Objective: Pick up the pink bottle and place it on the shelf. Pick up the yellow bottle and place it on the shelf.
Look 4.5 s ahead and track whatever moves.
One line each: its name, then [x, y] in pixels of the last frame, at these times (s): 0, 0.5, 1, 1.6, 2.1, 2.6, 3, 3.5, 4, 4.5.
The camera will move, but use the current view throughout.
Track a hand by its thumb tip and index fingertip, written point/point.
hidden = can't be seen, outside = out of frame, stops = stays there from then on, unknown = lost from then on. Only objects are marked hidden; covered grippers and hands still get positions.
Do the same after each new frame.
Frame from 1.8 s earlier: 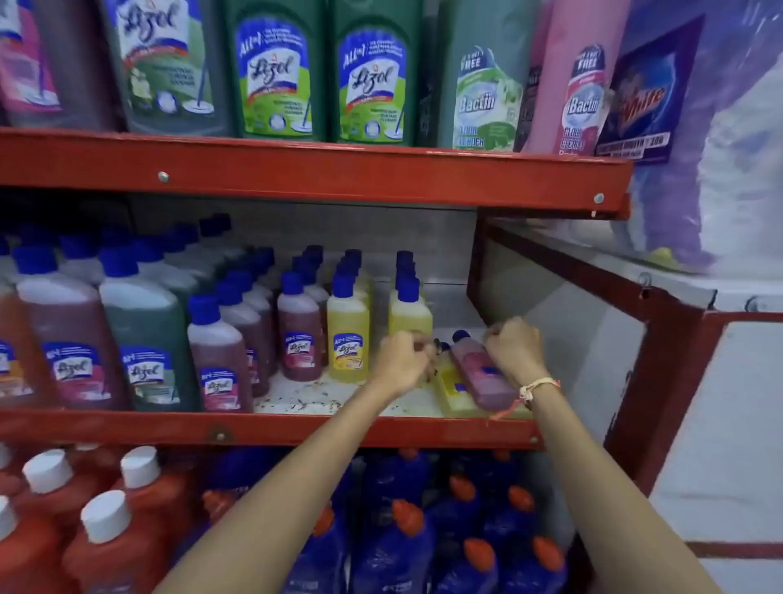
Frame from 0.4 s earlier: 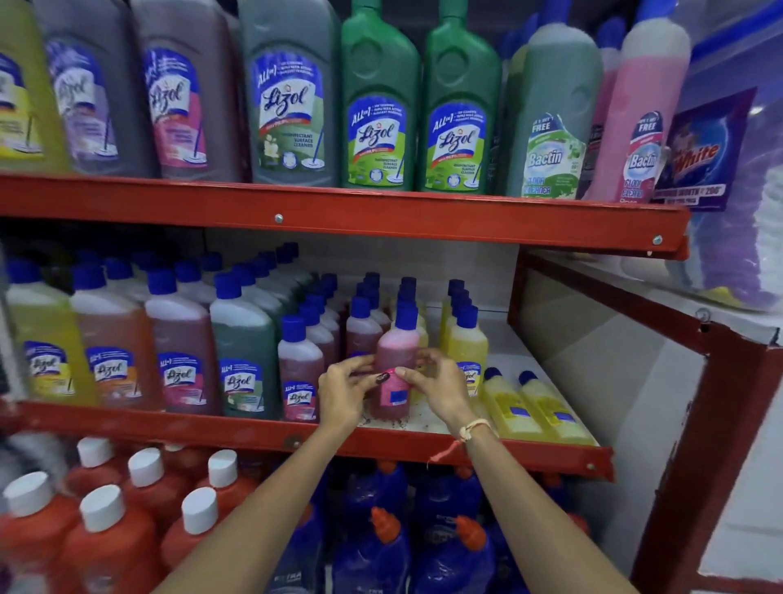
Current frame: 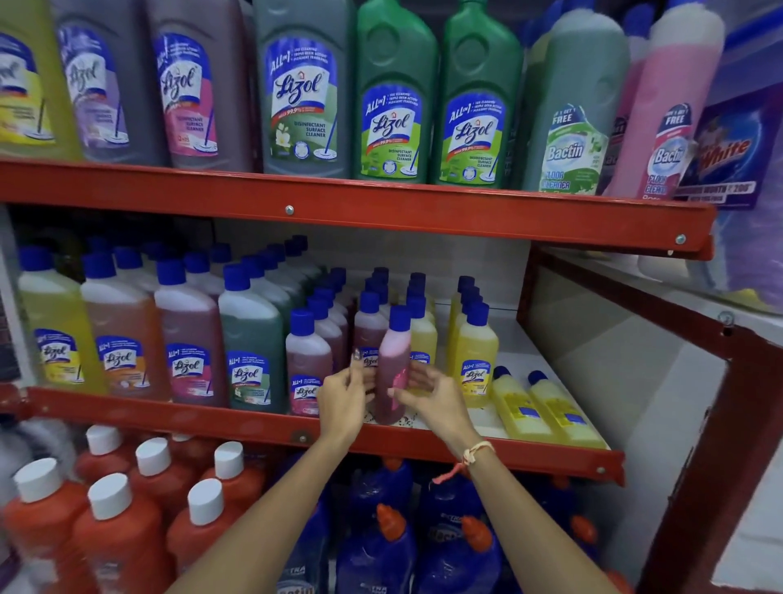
small pink Lizol bottle with blue cap: [393, 367] [389, 365] [373, 358] stops
small yellow Lizol bottle with blue cap: [520, 405] [520, 405] [520, 405] [510, 405] [527, 405] [503, 380] [447, 373] [444, 372] [428, 369] [419, 365]
left hand: [358, 358]/[375, 371] [357, 367]/[377, 392] [354, 374]/[375, 402] [456, 397]/[461, 401] [531, 405]/[509, 398] [495, 406]/[482, 382] [433, 396]/[430, 379] [400, 373]/[422, 385] [391, 372]/[409, 380] [380, 375]/[401, 384]
right hand: [387, 392]/[406, 363] [386, 406]/[398, 372] [373, 399]/[388, 367] [531, 387]/[523, 386] [557, 392]/[554, 392] [507, 397]/[516, 390] [450, 391]/[464, 373] [421, 398]/[454, 366] [431, 400]/[435, 375] [427, 399]/[433, 374]

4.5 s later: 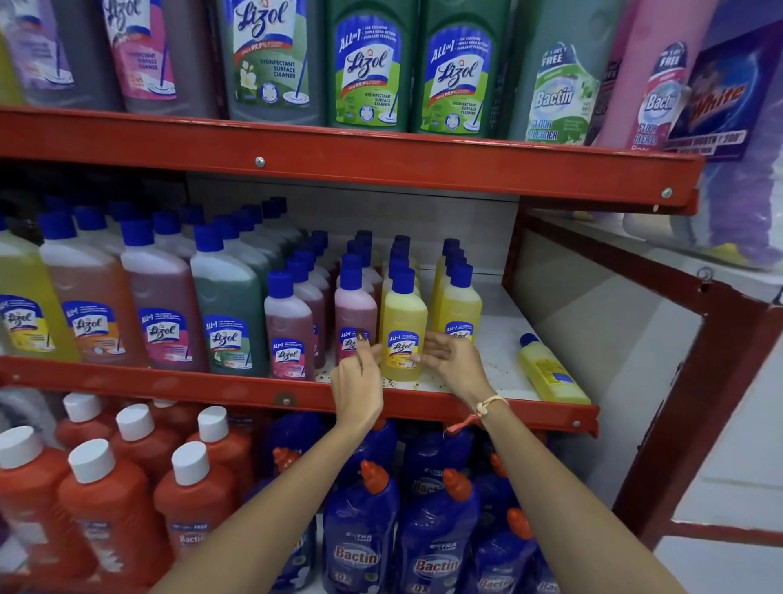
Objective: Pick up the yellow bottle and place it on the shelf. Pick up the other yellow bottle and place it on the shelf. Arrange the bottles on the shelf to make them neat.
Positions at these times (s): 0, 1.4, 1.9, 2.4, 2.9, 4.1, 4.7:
small pink Lizol bottle with blue cap: [355, 322] [355, 322] [355, 322] [355, 322] [355, 322] [345, 330] [340, 335]
small yellow Lizol bottle with blue cap: [551, 371] [498, 340] [471, 339] [468, 337] stops
left hand: [362, 337]/[384, 346] [460, 351]/[476, 340] [432, 338]/[448, 346] [419, 335]/[452, 352] [416, 328]/[440, 343] [312, 343]/[337, 348] [306, 351]/[333, 358]
right hand: [410, 360]/[416, 336] [498, 351]/[503, 336] [454, 357]/[472, 328] [454, 362]/[467, 335] [468, 360]/[475, 331] [370, 345]/[346, 356] [359, 353]/[350, 365]

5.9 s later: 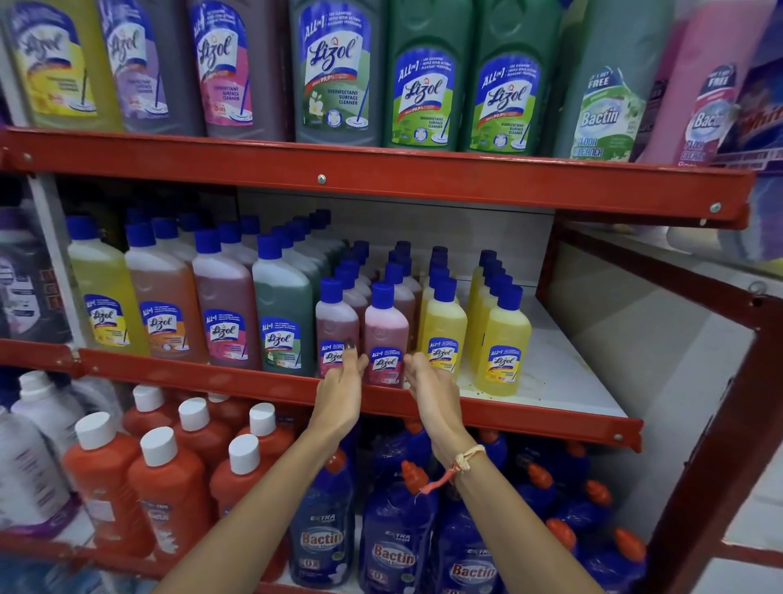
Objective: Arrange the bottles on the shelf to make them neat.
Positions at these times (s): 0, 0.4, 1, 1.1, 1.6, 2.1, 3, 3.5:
left hand: [349, 345]/[370, 355] [363, 349]/[389, 371] [417, 349]/[444, 363] [416, 351]/[445, 366] [414, 358]/[439, 382] [418, 366]/[438, 386] [465, 355]/[482, 354] [466, 365]/[500, 377]
right hand: [410, 356]/[400, 375] [434, 354]/[417, 386] [465, 353]/[441, 373] [465, 353]/[448, 382] [458, 359]/[436, 378] [460, 362]/[438, 387] [533, 362]/[503, 372] [536, 368]/[509, 386]

